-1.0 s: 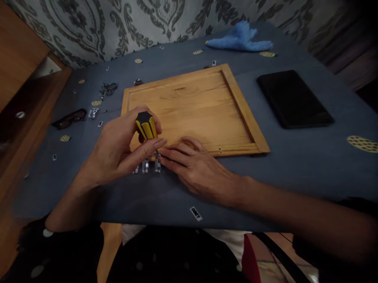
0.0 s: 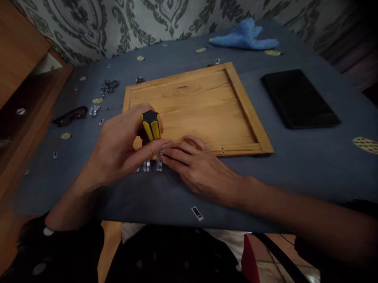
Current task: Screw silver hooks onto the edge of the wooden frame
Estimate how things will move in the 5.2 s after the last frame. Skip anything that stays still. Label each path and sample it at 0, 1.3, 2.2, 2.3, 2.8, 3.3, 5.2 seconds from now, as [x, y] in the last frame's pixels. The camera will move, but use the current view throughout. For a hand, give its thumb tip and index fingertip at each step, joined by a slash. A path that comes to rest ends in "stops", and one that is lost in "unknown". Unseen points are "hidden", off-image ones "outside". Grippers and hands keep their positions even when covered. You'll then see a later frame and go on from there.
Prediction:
yellow and black screwdriver: [152, 130] [144, 115] [160, 134] [159, 133] [166, 132] stops
left hand: [175, 143]/[157, 135] [159, 122]/[153, 122] [157, 133]/[163, 132] [157, 135]/[160, 134] [160, 173]/[160, 153] [161, 170]/[161, 151] [125, 109]/[123, 109]

